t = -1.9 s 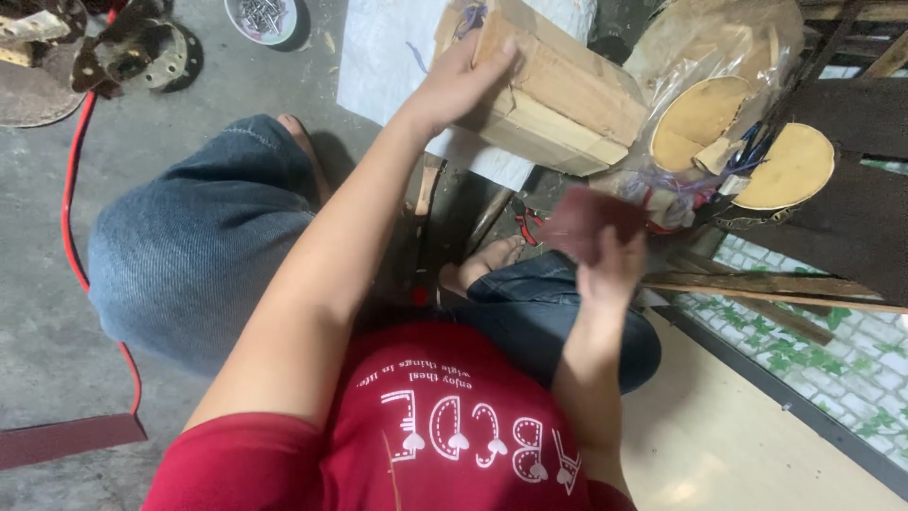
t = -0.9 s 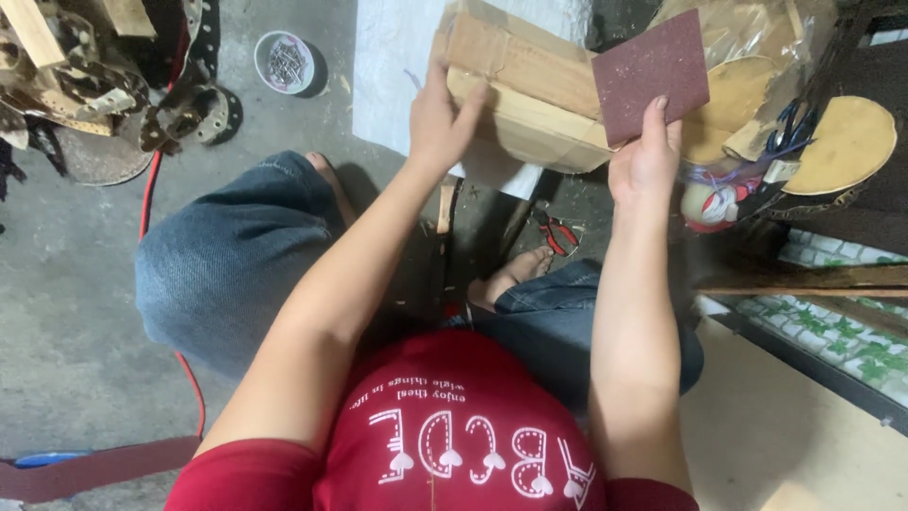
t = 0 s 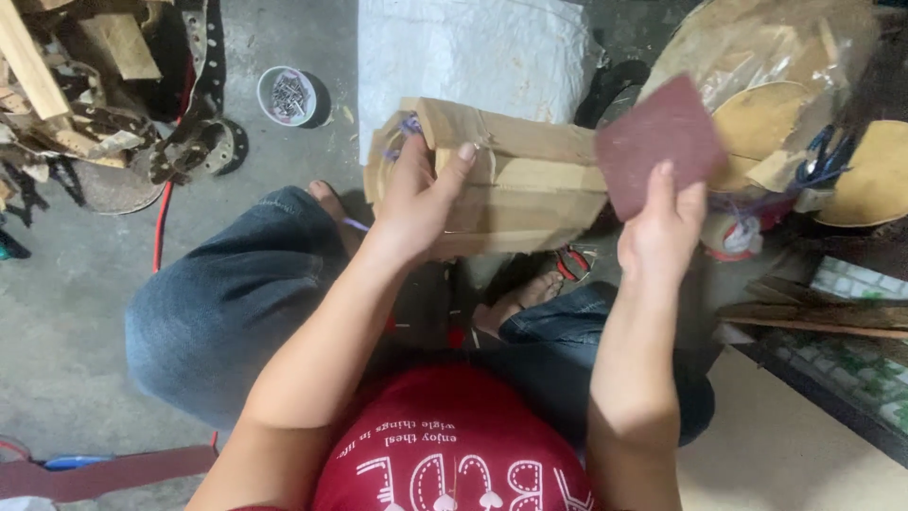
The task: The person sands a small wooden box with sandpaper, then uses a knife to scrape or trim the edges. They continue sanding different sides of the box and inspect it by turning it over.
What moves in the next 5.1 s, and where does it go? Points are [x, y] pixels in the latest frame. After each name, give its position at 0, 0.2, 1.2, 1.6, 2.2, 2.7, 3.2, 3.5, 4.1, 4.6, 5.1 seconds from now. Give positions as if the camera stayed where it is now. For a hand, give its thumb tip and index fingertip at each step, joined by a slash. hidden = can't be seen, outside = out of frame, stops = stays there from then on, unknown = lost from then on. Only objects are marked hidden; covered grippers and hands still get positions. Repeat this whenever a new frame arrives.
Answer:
wooden slatted barrel-shaped box: [490, 177] [480, 174] [474, 170] [473, 174] [464, 138] [473, 129] [476, 124] [478, 125] [446, 102] [498, 127] [520, 145]
maroon square of sandpaper: [658, 146] [608, 168] [449, 257] [526, 269] [680, 143] [735, 148] stops
long dark-bladed knife: hidden hidden hidden hidden hidden hidden hidden [526, 245] [568, 186] [590, 162] [596, 143]
left hand: [470, 143]/[456, 139] [446, 126]/[437, 130] [419, 128]/[422, 122] [436, 142]/[436, 132] [435, 178]/[419, 150] [398, 166]/[397, 146] [405, 174]/[409, 163] [423, 179]/[417, 180] [461, 218]/[428, 229] [521, 248]/[479, 239] [542, 244]/[528, 245]
right hand: [671, 166]/[684, 152] [582, 170]/[598, 134] [447, 274]/[445, 258] [512, 266]/[493, 242] [689, 153]/[705, 157] [671, 191]/[676, 200] [559, 192]/[554, 200] [563, 178]/[570, 185] [551, 194]/[557, 192] [531, 179]/[536, 192] [527, 177]/[526, 168]

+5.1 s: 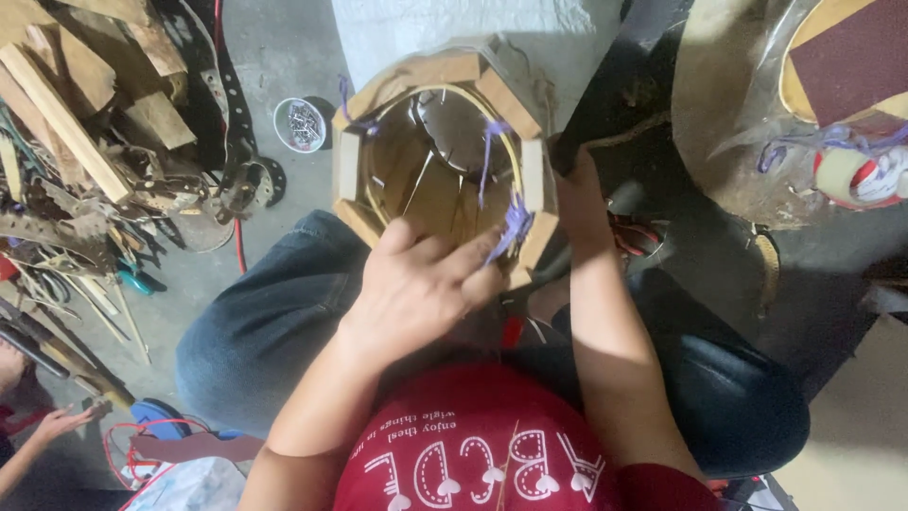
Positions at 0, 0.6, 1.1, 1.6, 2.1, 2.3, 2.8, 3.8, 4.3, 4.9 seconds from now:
long dark-bladed knife: [593, 114] [610, 105] hidden hidden hidden hidden hidden hidden hidden [524, 250]
left hand: [496, 270]/[482, 271] [420, 334]/[421, 273] outside [287, 30]/[537, 41] [386, 95]/[475, 102] [401, 102]/[467, 106] [351, 50]/[527, 68] [469, 107]/[458, 125] [472, 18]/[469, 53] [337, 105]/[341, 102]
right hand: [532, 160]/[533, 148] [604, 132]/[629, 126] [535, 271]/[567, 195] [443, 305]/[470, 223] [461, 301]/[478, 237] [461, 302]/[472, 239] [420, 290]/[445, 252] [385, 279]/[434, 255] [426, 291]/[451, 247] [405, 274]/[447, 209]

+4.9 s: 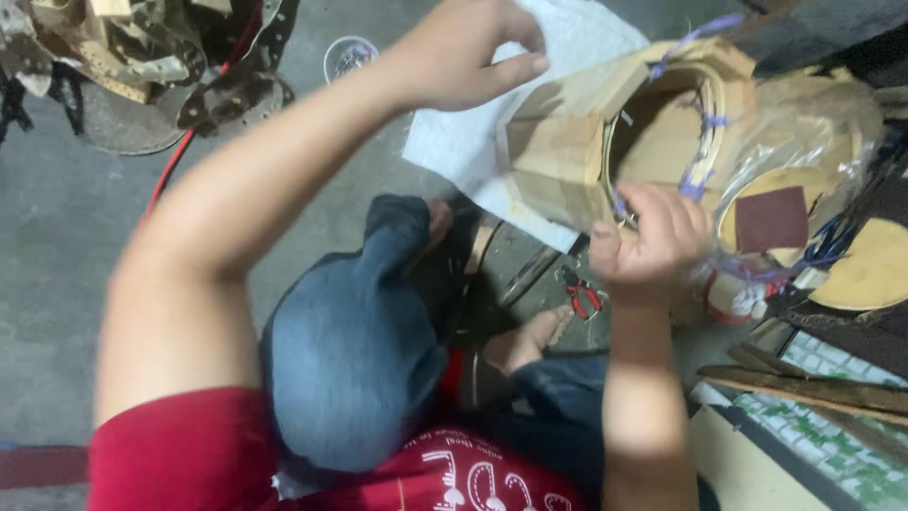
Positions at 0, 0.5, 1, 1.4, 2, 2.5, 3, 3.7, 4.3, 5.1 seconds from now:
wooden slatted barrel-shaped box: [631, 142] [623, 150] [668, 215] [623, 184] [617, 159] [615, 154] [597, 151] [580, 154] [569, 149] [578, 149]
left hand: [542, 60]/[530, 60] [490, 112]/[498, 140] [513, 147]/[533, 148] [497, 163]/[509, 136] [489, 171]/[500, 135] [488, 179]/[502, 142] [498, 194]/[508, 149] [511, 173]/[498, 126] [503, 167]/[491, 110] [506, 162]/[491, 120]
right hand: [607, 226]/[617, 191] [563, 213]/[594, 206] [738, 311]/[759, 290] [643, 313]/[659, 298] [627, 277]/[634, 262] [618, 277]/[634, 248] [650, 254]/[670, 214] [643, 242]/[660, 214] [660, 254]/[654, 213] [665, 242]/[661, 216]

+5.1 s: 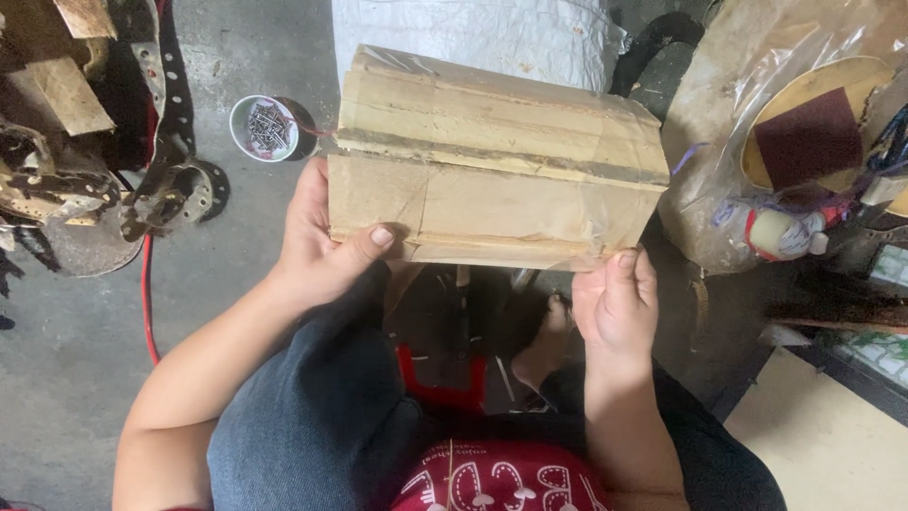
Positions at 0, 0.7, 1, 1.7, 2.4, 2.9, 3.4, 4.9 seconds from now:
wooden slatted barrel-shaped box: [497, 160] [488, 160] [493, 162] [499, 159] [491, 158] [481, 166] [541, 177] [603, 209]
long dark-bladed knife: [524, 281] [524, 281] [524, 281] [524, 281] [524, 281] [557, 234] [600, 172] [592, 165]
left hand: [390, 229]/[362, 183] [385, 204]/[369, 172] [393, 215]/[374, 188] [399, 227]/[374, 208] [434, 290]/[409, 250] [521, 287]/[520, 282] [571, 277]/[575, 256] [620, 259]/[646, 141]
right hand: [627, 248]/[615, 217] [630, 251]/[605, 217] [629, 254]/[606, 242] [639, 239]/[611, 196] [622, 245]/[608, 218] [506, 204]/[487, 193] [574, 184]/[571, 189] [562, 268]/[570, 247]

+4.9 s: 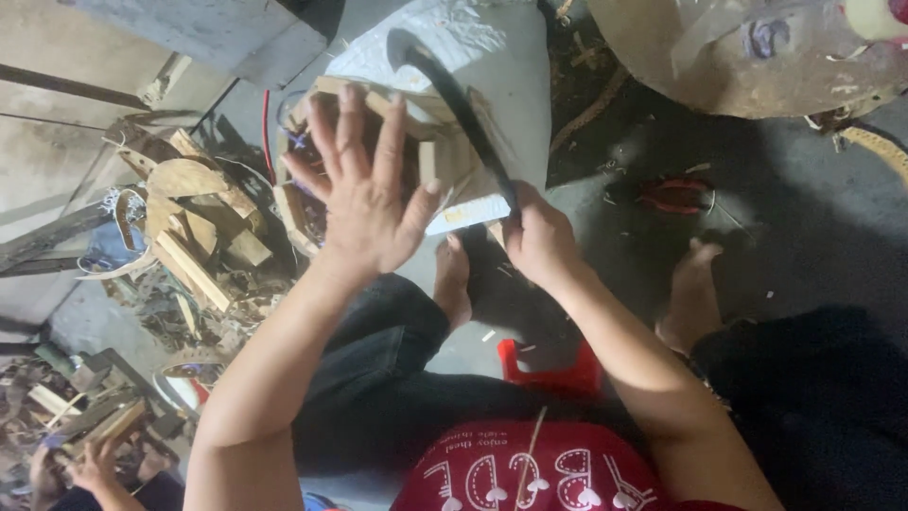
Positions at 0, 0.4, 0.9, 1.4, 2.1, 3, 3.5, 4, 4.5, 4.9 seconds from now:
wooden slatted barrel-shaped box: [383, 163] [404, 150] [410, 146] stops
long dark-bladed knife: [465, 121] [432, 120] [445, 127] [433, 122] [452, 123] [452, 120] [436, 116] [453, 121] [438, 116] [462, 125]
left hand: [440, 189]/[391, 98] [447, 184]/[380, 108] [444, 177]/[399, 160] stops
right hand: [511, 215]/[506, 194] [471, 221]/[473, 185] [476, 215]/[484, 212] [474, 216]/[479, 204] [474, 217]/[487, 199] [484, 208]/[489, 197] [474, 208]/[480, 198] [490, 205]/[493, 191] [473, 206]/[479, 196] [489, 202]/[495, 195]

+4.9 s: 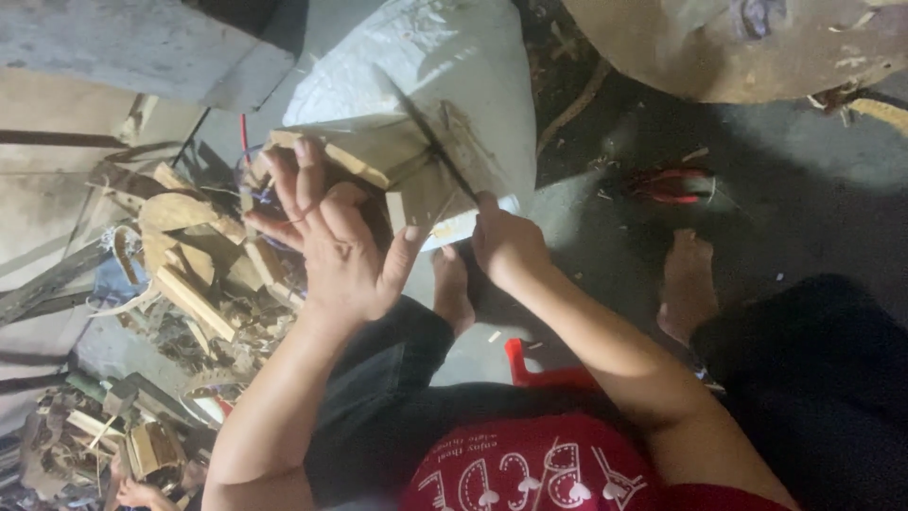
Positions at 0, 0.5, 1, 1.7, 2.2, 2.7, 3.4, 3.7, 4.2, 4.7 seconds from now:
long dark-bladed knife: [431, 142] [419, 130] [415, 132] [402, 125] [430, 135] [409, 127] [400, 129] [406, 129] [416, 132] [401, 137]
right hand: [468, 222]/[476, 210] [473, 221]/[476, 208] [475, 214]/[476, 202] [469, 214]/[470, 199] [480, 204]/[479, 194] [472, 214]/[469, 203] [447, 226]/[457, 207] [464, 219]/[463, 198] [469, 218]/[473, 205] [471, 214]/[470, 198]

